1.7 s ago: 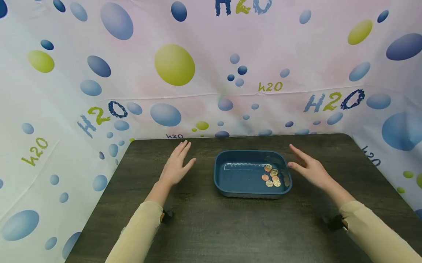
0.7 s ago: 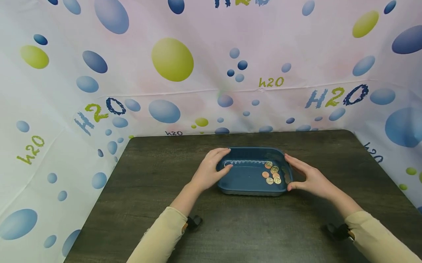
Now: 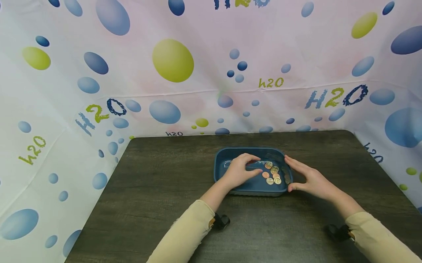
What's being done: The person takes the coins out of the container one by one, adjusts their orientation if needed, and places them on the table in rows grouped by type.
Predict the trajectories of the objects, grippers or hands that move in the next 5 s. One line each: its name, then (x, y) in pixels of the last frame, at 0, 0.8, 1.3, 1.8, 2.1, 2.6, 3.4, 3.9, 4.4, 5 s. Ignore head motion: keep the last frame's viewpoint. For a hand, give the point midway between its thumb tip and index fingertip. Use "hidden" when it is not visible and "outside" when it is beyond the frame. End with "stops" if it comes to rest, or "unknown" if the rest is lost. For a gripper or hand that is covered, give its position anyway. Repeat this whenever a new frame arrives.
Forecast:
gold coin: (270, 181) (270, 181) (270, 181) (270, 181) (271, 182) (271, 181) (273, 177) (260, 165) (242, 156) (206, 151)
left hand: (261, 166) (272, 174) (273, 178) (274, 181) (274, 182) (273, 182) (273, 177) (260, 164) (241, 154) (204, 149)

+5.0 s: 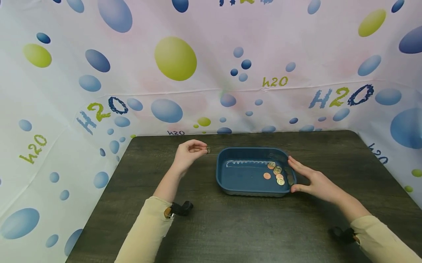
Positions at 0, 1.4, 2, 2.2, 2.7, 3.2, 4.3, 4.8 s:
gold coin: (208, 150) (169, 168) (169, 168) (168, 168) (168, 168) hidden (168, 170) (168, 170)
left hand: (206, 149) (168, 165) (166, 165) (165, 165) (165, 164) (189, 149) (263, 155) (272, 161)

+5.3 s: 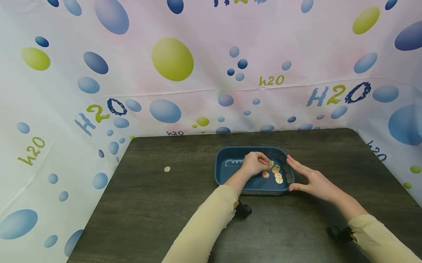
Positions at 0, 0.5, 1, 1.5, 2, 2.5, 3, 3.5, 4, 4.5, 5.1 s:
copper coin: (266, 175) (266, 175) (266, 175) (266, 175) (266, 175) (267, 174) (270, 173) (271, 167) (269, 161) (258, 153) (222, 151)
left hand: (270, 166) (269, 170) (270, 174) (270, 175) (268, 176) (269, 175) (272, 172) (274, 165) (271, 159) (259, 152) (223, 149)

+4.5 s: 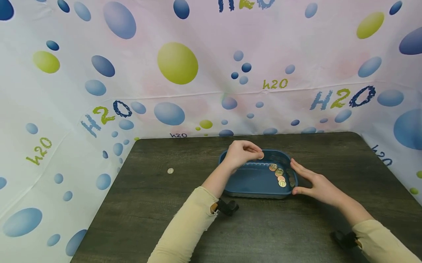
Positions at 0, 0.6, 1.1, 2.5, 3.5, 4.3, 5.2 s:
copper coin: (261, 156) (226, 154) (188, 163) (168, 184) stops
left hand: (263, 154) (227, 151) (188, 160) (168, 182) (167, 180) (176, 167) (220, 153)

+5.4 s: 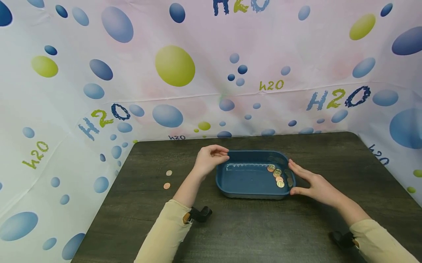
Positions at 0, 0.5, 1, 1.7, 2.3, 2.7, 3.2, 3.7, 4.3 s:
left hand: (228, 155) (255, 158) (274, 168) (283, 178) (285, 184) stops

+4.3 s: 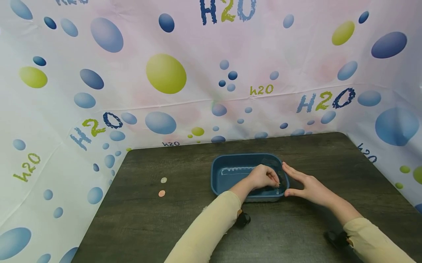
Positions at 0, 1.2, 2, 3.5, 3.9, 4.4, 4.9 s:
gold coin: (278, 186) (254, 159) (195, 156) (171, 177) stops
left hand: (279, 186) (252, 158) (193, 155) (168, 175) stops

